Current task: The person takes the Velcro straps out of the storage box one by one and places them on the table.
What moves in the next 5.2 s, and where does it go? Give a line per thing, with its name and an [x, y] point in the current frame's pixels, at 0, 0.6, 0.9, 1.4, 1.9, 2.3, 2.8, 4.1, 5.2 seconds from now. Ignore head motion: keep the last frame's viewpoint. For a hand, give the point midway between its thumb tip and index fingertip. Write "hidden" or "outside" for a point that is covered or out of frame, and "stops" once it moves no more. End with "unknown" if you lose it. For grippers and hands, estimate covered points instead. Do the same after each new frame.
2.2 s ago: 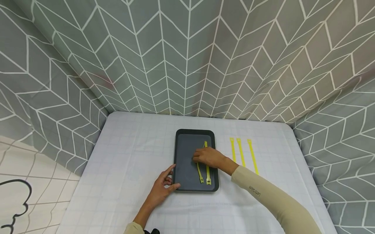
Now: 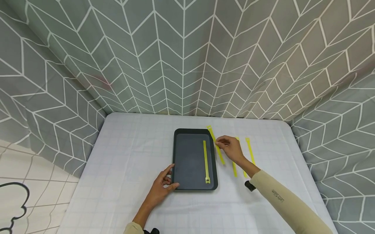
yellow Velcro strap: [217, 145] [222, 149] [224, 153] stops
right hand: [215, 143] [222, 148] [224, 152] [227, 154] [226, 154] [225, 154] [225, 154] [218, 150] [203, 157]

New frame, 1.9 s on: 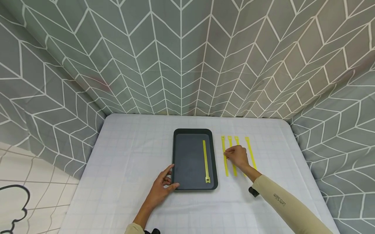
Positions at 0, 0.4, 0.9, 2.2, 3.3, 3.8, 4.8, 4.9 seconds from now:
right hand: [225, 154] [225, 153] [225, 153] [217, 149] [203, 157] [204, 165] stops

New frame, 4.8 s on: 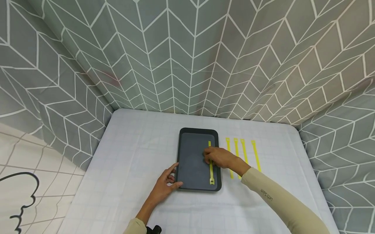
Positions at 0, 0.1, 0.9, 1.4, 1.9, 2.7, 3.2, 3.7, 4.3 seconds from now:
yellow Velcro strap: [211, 162] [211, 163] [212, 163] [210, 163] [207, 157] [209, 145] [215, 143] [222, 144] [224, 150]
right hand: [210, 165] [210, 166] [213, 164] [211, 164] [206, 158] [205, 149] [212, 141] [222, 141] [225, 149]

